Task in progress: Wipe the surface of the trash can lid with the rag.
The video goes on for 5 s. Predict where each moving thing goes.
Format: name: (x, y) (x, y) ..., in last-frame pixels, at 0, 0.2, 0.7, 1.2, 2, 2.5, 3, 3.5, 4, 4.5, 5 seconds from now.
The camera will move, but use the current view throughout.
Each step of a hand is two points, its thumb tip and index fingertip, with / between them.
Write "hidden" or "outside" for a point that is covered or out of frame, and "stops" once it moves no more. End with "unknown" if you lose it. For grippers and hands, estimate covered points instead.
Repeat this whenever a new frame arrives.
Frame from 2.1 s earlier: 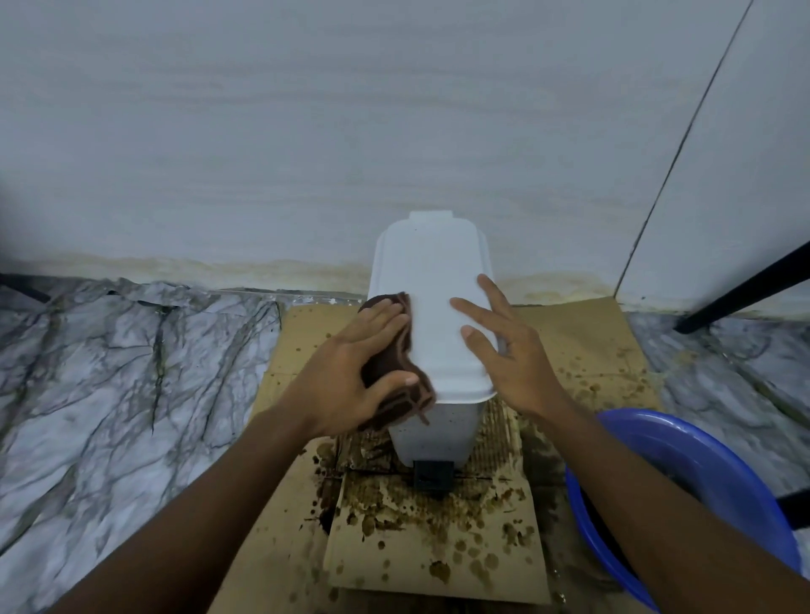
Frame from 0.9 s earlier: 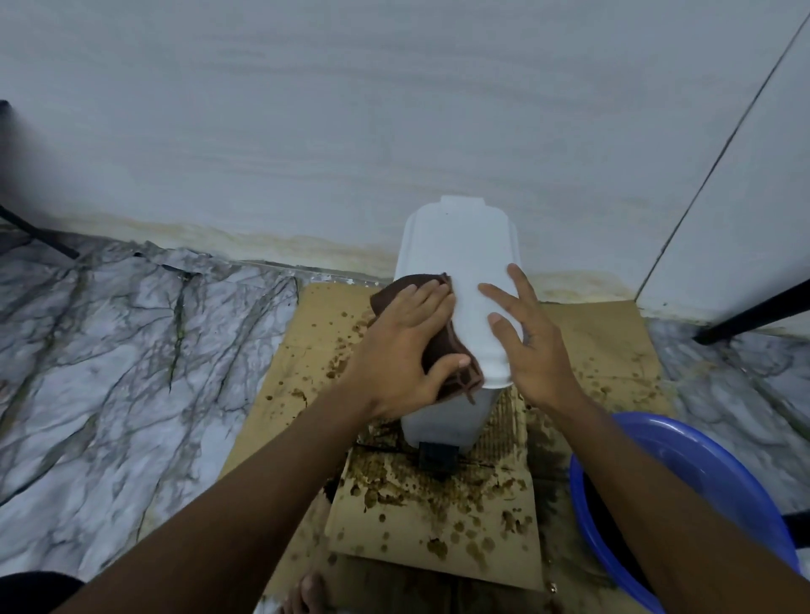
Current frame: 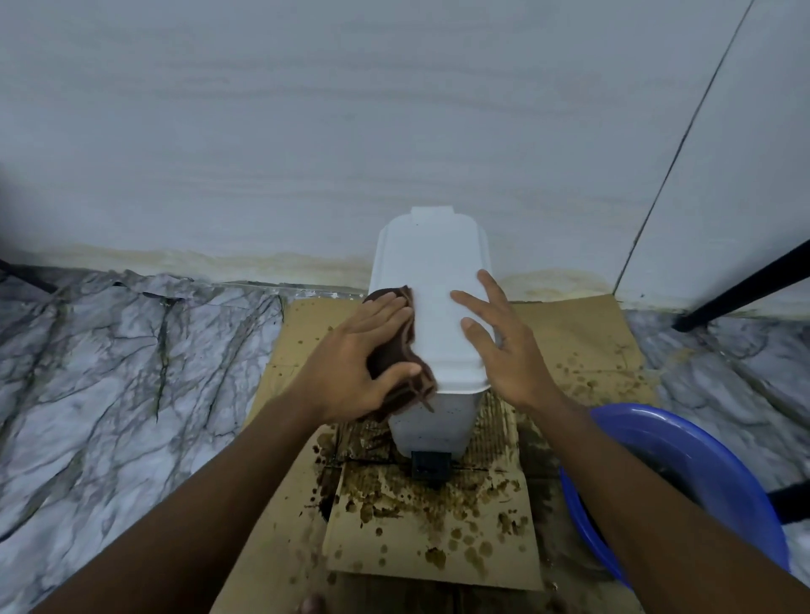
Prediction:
brown rag: (397, 352) (420, 342) (425, 304) (411, 323) (433, 257) (432, 333) (395, 346) (408, 311) (421, 300) (404, 319) (415, 324)
left hand: (418, 362)/(406, 303) (464, 361)/(438, 299) (460, 274)/(431, 235) (439, 285)/(416, 245) (461, 231)/(438, 201) (473, 314)/(464, 263) (421, 348)/(403, 281) (429, 269)/(404, 232) (455, 267)/(441, 228) (428, 280)/(395, 239) (435, 278)/(385, 249)
right hand: (464, 319)/(452, 293) (470, 317)/(458, 293) (479, 311)/(474, 279) (457, 320)/(470, 281) (472, 319)/(489, 278) (490, 309)/(492, 284) (455, 327)/(460, 288) (454, 328)/(459, 294) (452, 330)/(455, 292) (418, 396)/(454, 298) (469, 388)/(460, 302)

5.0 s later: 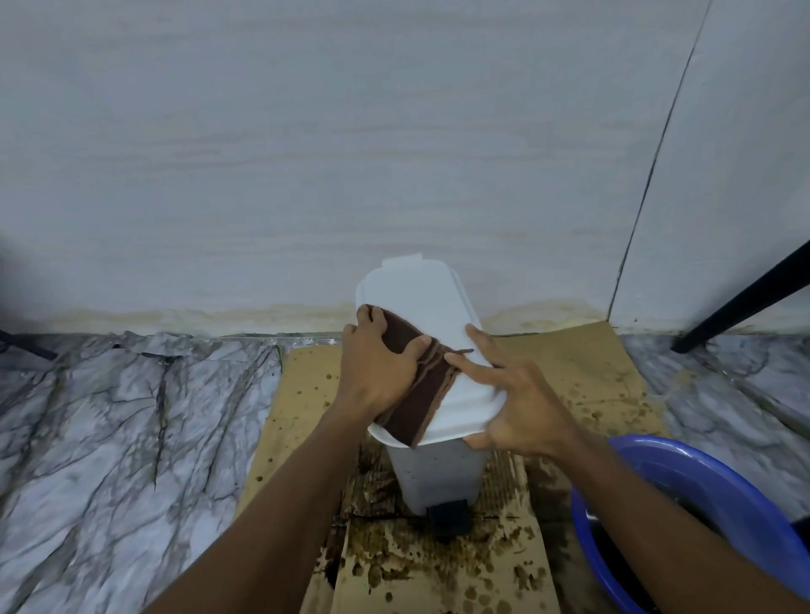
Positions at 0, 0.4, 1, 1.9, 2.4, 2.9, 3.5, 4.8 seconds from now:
brown rag: (408, 375) (425, 384) (430, 397) (408, 396) (433, 396) (429, 400) (417, 329) (396, 372)
left hand: (423, 328)/(373, 302) (439, 344)/(419, 303) (473, 412)/(451, 337) (432, 413)/(426, 343) (478, 416)/(462, 336) (471, 423)/(454, 345) (456, 301)/(432, 266) (419, 362)/(408, 306)
right hand: (466, 438)/(449, 351) (471, 442)/(459, 327) (482, 348)/(464, 328) (484, 353)/(463, 334) (486, 351)/(465, 331) (485, 351)/(464, 332) (486, 351)/(482, 326) (475, 362)/(477, 322)

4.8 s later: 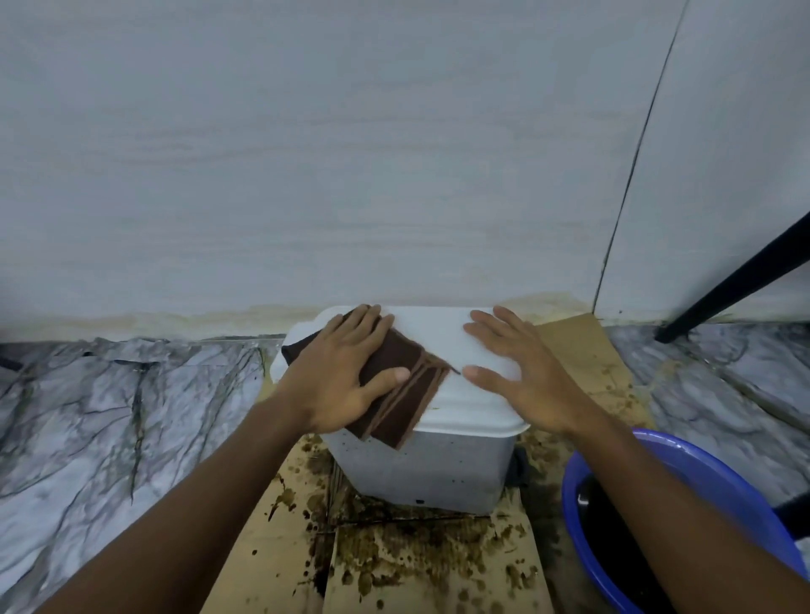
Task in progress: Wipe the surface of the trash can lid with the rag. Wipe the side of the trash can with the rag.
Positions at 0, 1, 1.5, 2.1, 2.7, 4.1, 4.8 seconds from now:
brown rag: (380, 377) (353, 388) (375, 390) (408, 390) (425, 386) (402, 324) (438, 326)
gray pedal trash can with white lid: (411, 405) (414, 412) (416, 413) (415, 412) (412, 416) (426, 355) (427, 354)
left hand: (403, 366)/(390, 307) (372, 395)/(341, 327) (394, 400)/(377, 348) (438, 402)/(418, 345) (471, 399)/(435, 327) (426, 314)/(385, 284) (473, 334)/(440, 295)
right hand: (462, 365)/(463, 322) (481, 353)/(463, 331) (482, 355)/(464, 333) (484, 356)/(466, 333) (485, 354)/(466, 330) (462, 273)/(463, 250) (472, 285)/(470, 252)

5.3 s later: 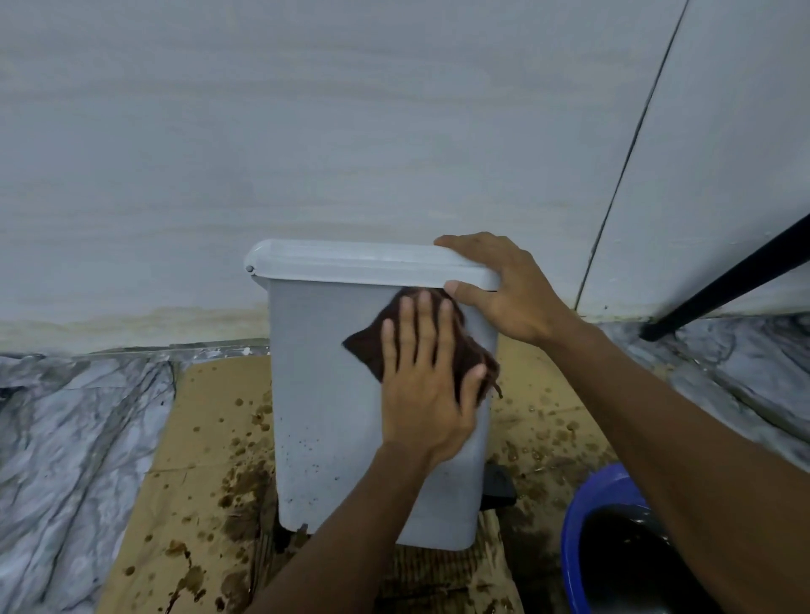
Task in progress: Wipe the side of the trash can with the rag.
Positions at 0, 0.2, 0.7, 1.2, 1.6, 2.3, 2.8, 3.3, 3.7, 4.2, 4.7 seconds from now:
brown rag: (425, 347) (421, 398) (432, 464) (421, 388) (421, 435) (437, 426) (436, 510) (365, 435) (349, 386) (406, 443) (360, 506)
left hand: (473, 354)/(436, 299) (454, 420)/(448, 359) (463, 493)/(476, 437) (468, 403)/(451, 344) (458, 457)/(464, 396) (478, 437)/(482, 374) (460, 551)/(485, 501) (390, 416)/(338, 377) (378, 368)/(328, 323) (442, 432)/(394, 387) (363, 472)/(301, 479)
right hand: (447, 283)/(440, 241) (446, 281)/(439, 241) (444, 283)/(440, 243) (439, 301)/(444, 246) (431, 295)/(443, 243) (448, 273)/(441, 242) (448, 275)/(443, 243) (444, 277)/(443, 244) (437, 283)/(440, 246) (433, 290)/(443, 248) (430, 291)/(443, 249)

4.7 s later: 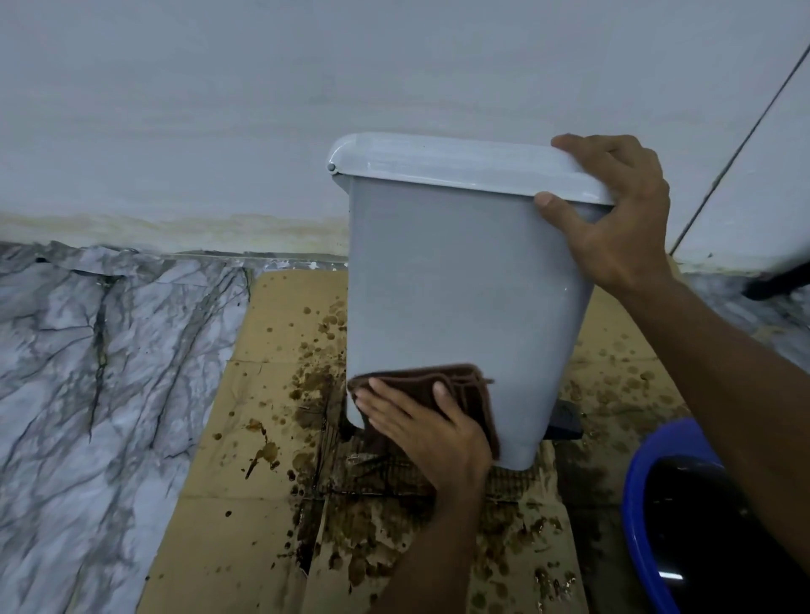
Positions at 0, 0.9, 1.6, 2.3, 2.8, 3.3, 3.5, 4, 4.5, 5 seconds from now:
brown rag: (428, 411) (432, 323) (436, 286) (500, 421) (438, 356) (519, 396) (494, 438) (430, 309) (456, 406) (488, 386)
left hand: (434, 380)/(373, 380) (461, 303)/(402, 267) (472, 269)/(415, 228) (526, 465)/(559, 424) (455, 374)/(483, 329) (545, 432)/(572, 386) (484, 475)/(536, 458) (430, 294)/(383, 262) (455, 400)/(393, 399) (522, 408)/(487, 327)

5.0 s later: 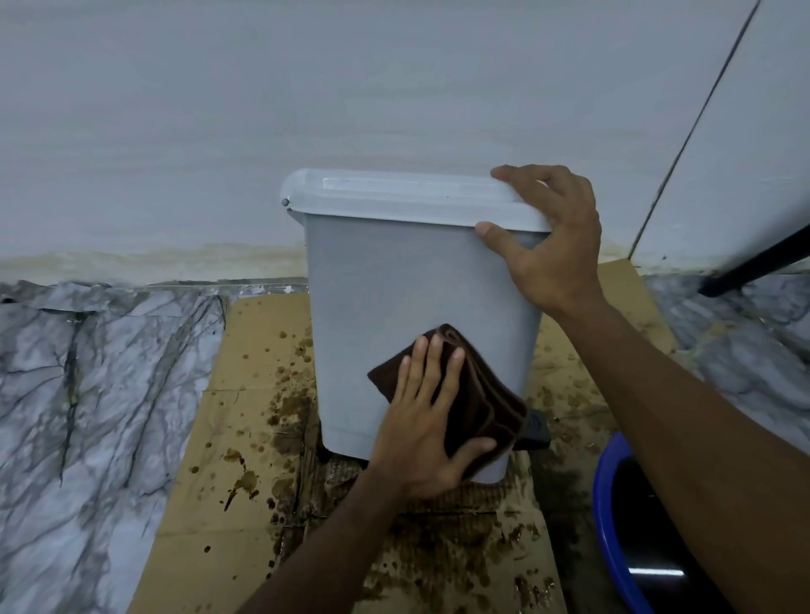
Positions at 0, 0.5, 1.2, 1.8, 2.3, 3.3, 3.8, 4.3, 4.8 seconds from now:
brown rag: (453, 400) (416, 304) (391, 444) (434, 443) (394, 337) (463, 311) (458, 475) (394, 411) (421, 309)
left hand: (488, 419)/(449, 343) (441, 288)/(368, 250) (388, 467)/(424, 425) (454, 465)/(464, 418) (424, 334)/(378, 289) (496, 321)/(470, 260) (457, 497)/(496, 470) (400, 428)/(416, 379) (444, 316)/(418, 262)

